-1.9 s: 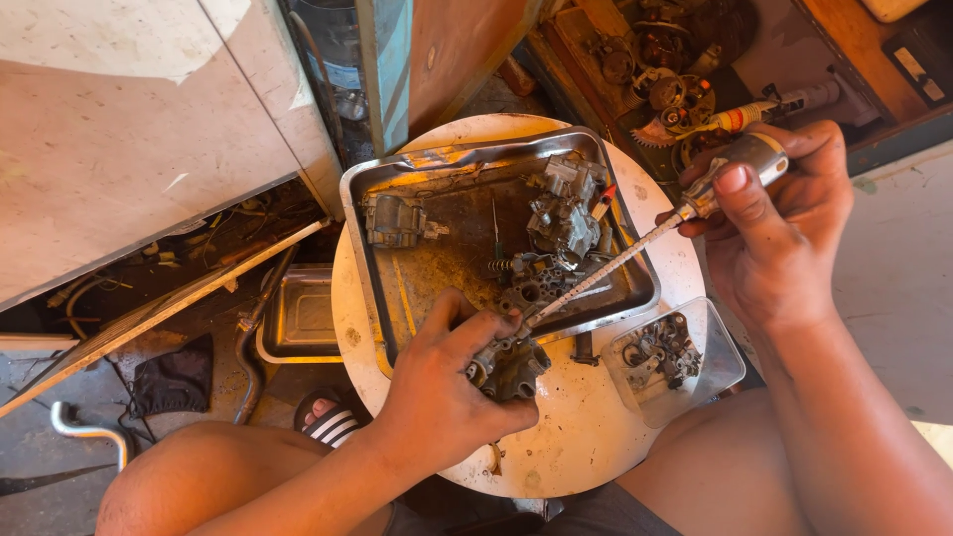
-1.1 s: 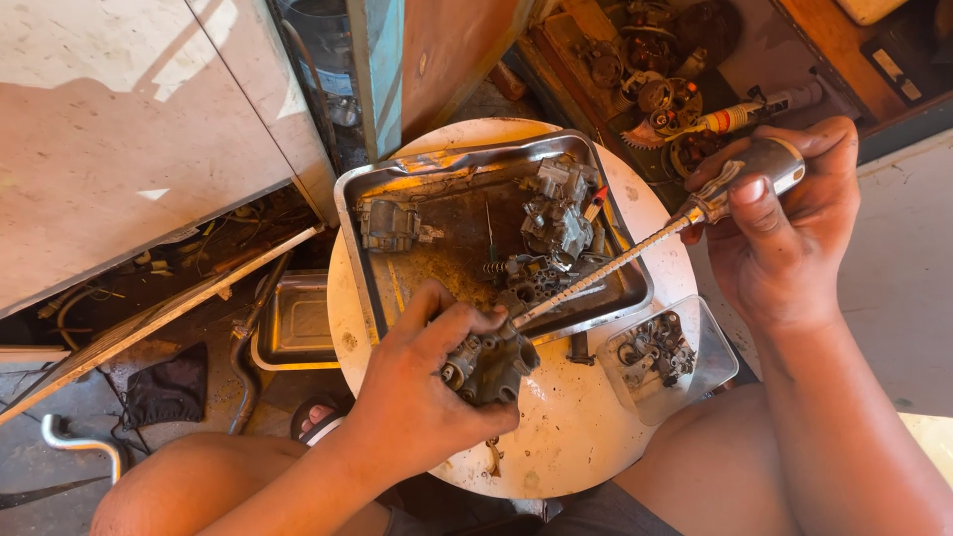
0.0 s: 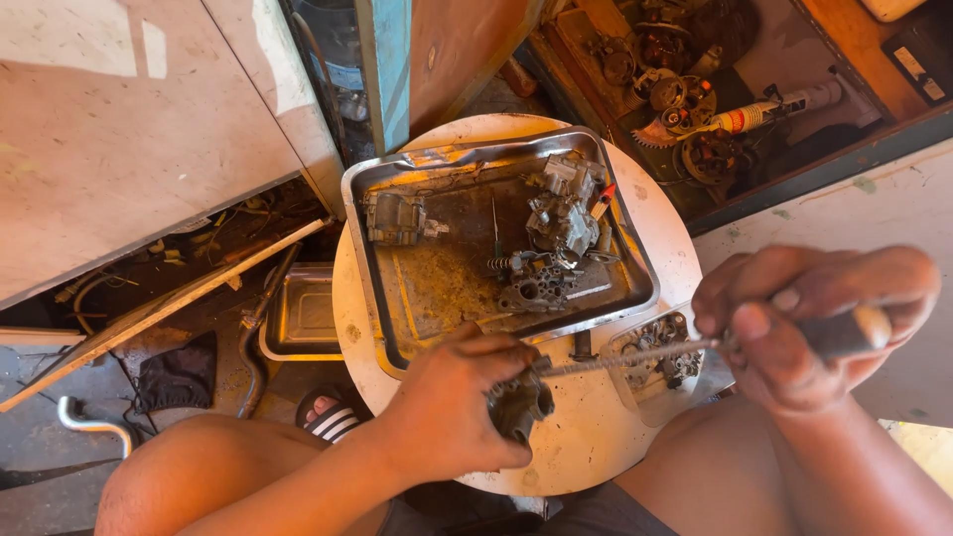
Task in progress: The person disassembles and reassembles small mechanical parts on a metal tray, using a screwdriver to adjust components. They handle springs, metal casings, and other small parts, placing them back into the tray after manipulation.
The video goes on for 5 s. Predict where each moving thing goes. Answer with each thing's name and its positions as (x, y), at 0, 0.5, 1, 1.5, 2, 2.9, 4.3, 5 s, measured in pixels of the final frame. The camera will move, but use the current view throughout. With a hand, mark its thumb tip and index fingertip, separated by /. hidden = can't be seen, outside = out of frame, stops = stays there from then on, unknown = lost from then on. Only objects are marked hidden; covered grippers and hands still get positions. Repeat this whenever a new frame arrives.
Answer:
long screwdriver with black and orange handle: (721, 342) (706, 248) (657, 231) (644, 227) (639, 228) (633, 224) stops
dark carburetor body with round throat: (515, 402) (511, 367) (492, 349) (486, 350) stops
left hand: (532, 452)/(536, 363) (531, 415)/(526, 324) (504, 390)/(496, 305) (500, 392)/(489, 306) stops
right hand: (748, 307)/(819, 306) (740, 253)/(830, 164) (747, 231)/(769, 163) (763, 208)/(758, 160) (714, 206)/(764, 171) (743, 200)/(750, 173) (715, 198)/(753, 162) (717, 194)/(741, 156)

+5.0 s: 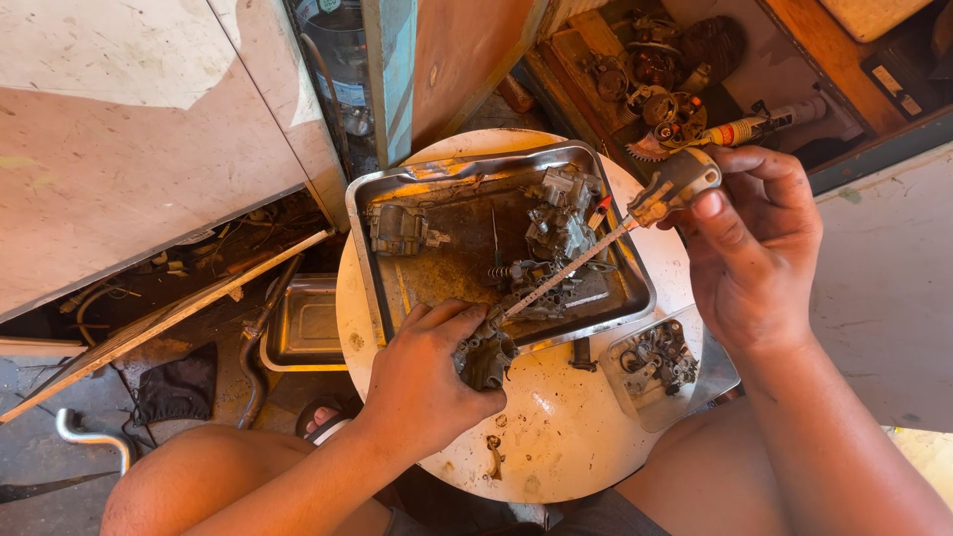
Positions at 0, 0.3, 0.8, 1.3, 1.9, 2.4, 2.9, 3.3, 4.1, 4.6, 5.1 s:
right hand: (705, 202)/(726, 167) (739, 199)/(744, 173) (714, 204)/(738, 174) (733, 201)/(743, 176) (736, 233)/(744, 182) (733, 201)/(749, 170) (723, 216)/(746, 181) (727, 218)/(741, 178) (727, 217)/(749, 176) (735, 211)/(749, 170) (717, 201)/(739, 166)

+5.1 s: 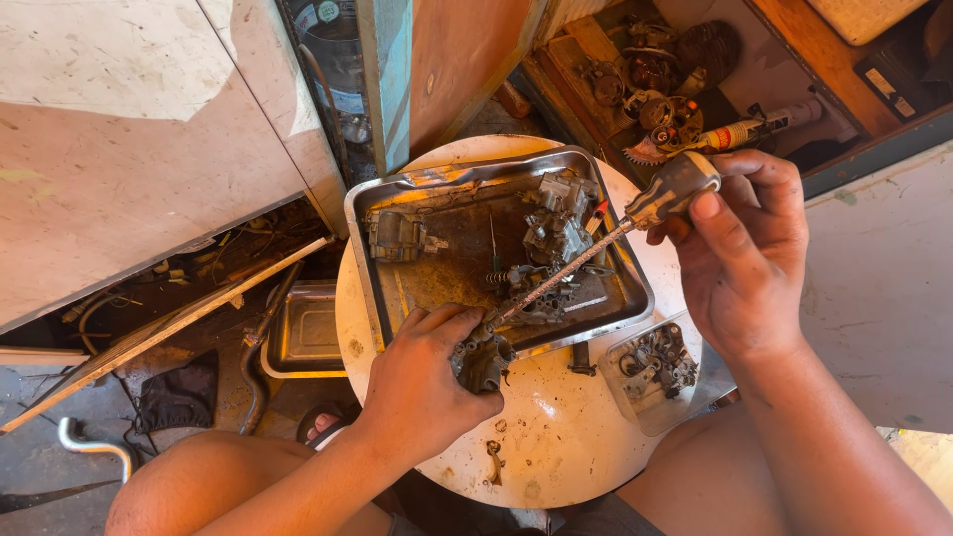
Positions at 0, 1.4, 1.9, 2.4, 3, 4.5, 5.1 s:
right hand: (706, 206)/(728, 171) (711, 205)/(740, 176) (725, 213)/(732, 178) (714, 200)/(741, 184) stops

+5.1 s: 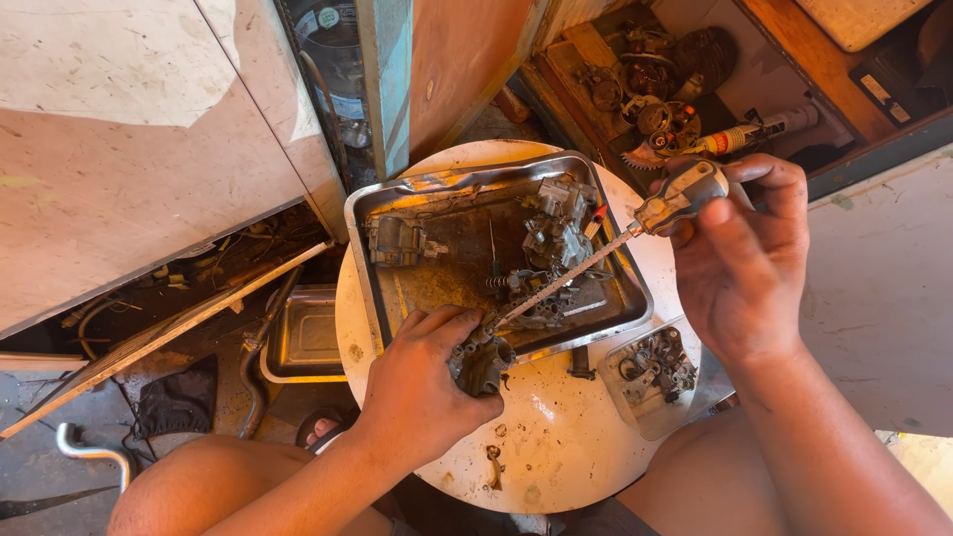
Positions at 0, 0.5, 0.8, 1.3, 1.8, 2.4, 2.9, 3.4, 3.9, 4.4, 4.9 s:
long screwdriver with black and orange handle: (631, 231) (632, 230) (635, 238) (658, 262) (640, 236) (640, 229) (644, 230) (673, 247) (549, 337) (630, 255) (633, 247)
dark carburetor body with round throat: (481, 362) (482, 361) (483, 362) (493, 363) (491, 356) (488, 352) (489, 350) (493, 354) (489, 360) (496, 339) (476, 311)
left hand: (494, 403)/(479, 313) (494, 401)/(479, 312) (496, 403)/(483, 313) (503, 402)/(497, 319) (500, 392)/(491, 308) (501, 388)/(492, 306) (502, 388)/(490, 302) (502, 392)/(493, 308) (498, 395)/(490, 327) (502, 378)/(502, 302) (480, 351)/(464, 293)
right hand: (712, 211)/(738, 180) (700, 212)/(735, 177) (704, 217)/(742, 190) (731, 240)/(766, 209) (732, 184)/(700, 148) (722, 212)/(720, 149) (682, 213)/(718, 155) (658, 235)/(692, 198) (512, 337)/(506, 324) (583, 259)/(593, 244) (601, 246)/(604, 234)

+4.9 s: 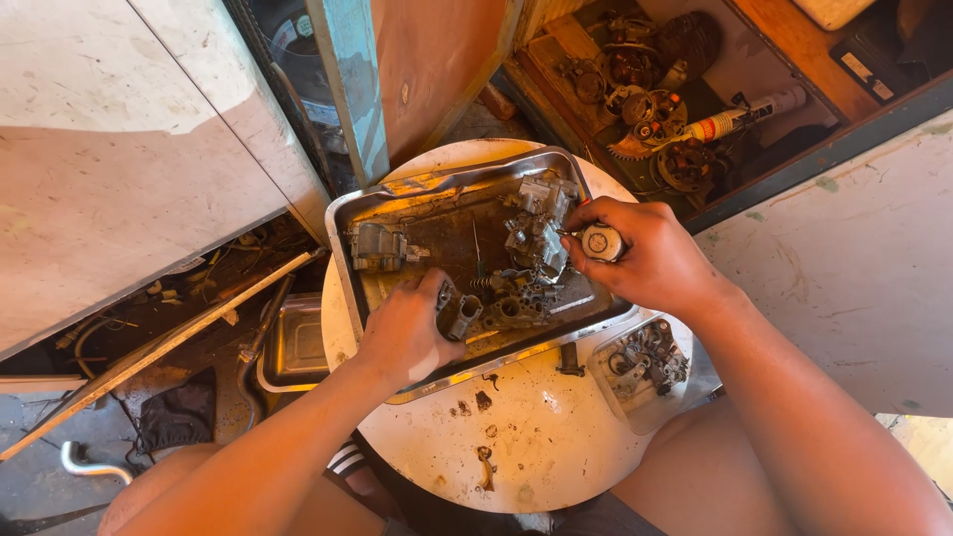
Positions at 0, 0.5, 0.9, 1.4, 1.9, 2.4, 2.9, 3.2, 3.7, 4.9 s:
long screwdriver with black and orange handle: (600, 243) (570, 277) (574, 281) (544, 300) (490, 340) (508, 322) (528, 329) (533, 320) (553, 283) (491, 319)
dark carburetor body with round throat: (456, 313) (459, 327) (452, 332) (444, 324) (432, 325) (441, 332) (459, 338) (457, 330) (420, 318) (460, 343)
left hand: (461, 353)/(444, 296) (463, 353)/(454, 307) (454, 363)/(444, 300) (418, 363)/(424, 286) (411, 359)/(414, 294) (439, 358)/(426, 319) (447, 365)/(437, 326) (445, 351)/(433, 322) (416, 313)/(405, 285) (462, 332)/(440, 320)
right hand: (569, 244)/(571, 231) (543, 282)/(535, 271) (523, 303)/(518, 289) (516, 309)/(497, 297) (504, 353)/(490, 337) (507, 336)/(501, 319) (531, 345)/(503, 318) (531, 335)/(508, 313) (559, 303)/(548, 284) (475, 319)/(475, 313)

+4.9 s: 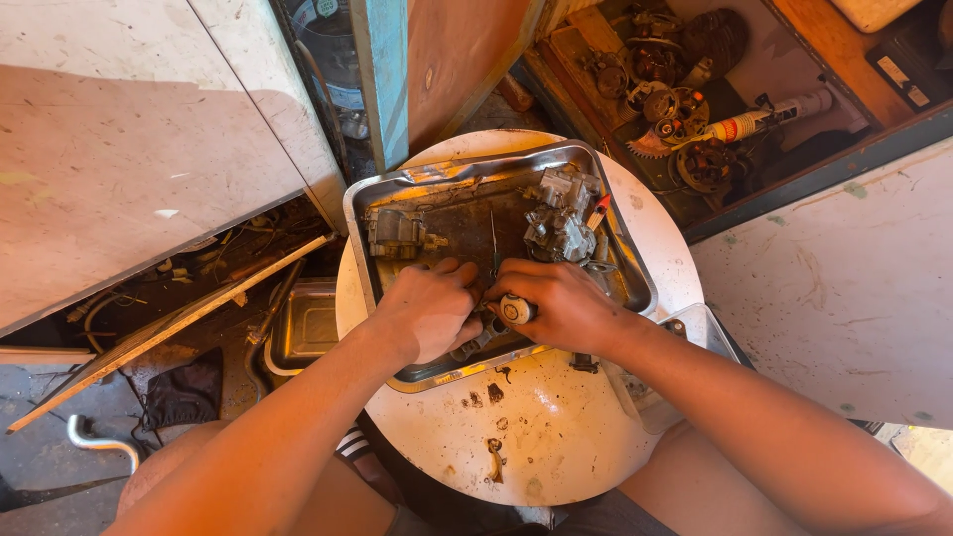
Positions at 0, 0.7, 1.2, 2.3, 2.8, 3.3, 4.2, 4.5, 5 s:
long screwdriver with black and orange handle: (515, 310) (512, 314) (534, 262) (588, 242) (587, 240) stops
dark carburetor body with round throat: (478, 333) (477, 332) (486, 320) stops
right hand: (499, 309)/(499, 303) (504, 320)/(493, 308) (529, 281)/(505, 244) (596, 215)/(646, 195) (595, 207)/(637, 193) (593, 208)/(635, 193) (596, 209)/(634, 186) (601, 212)/(634, 184) (607, 221)/(630, 174)

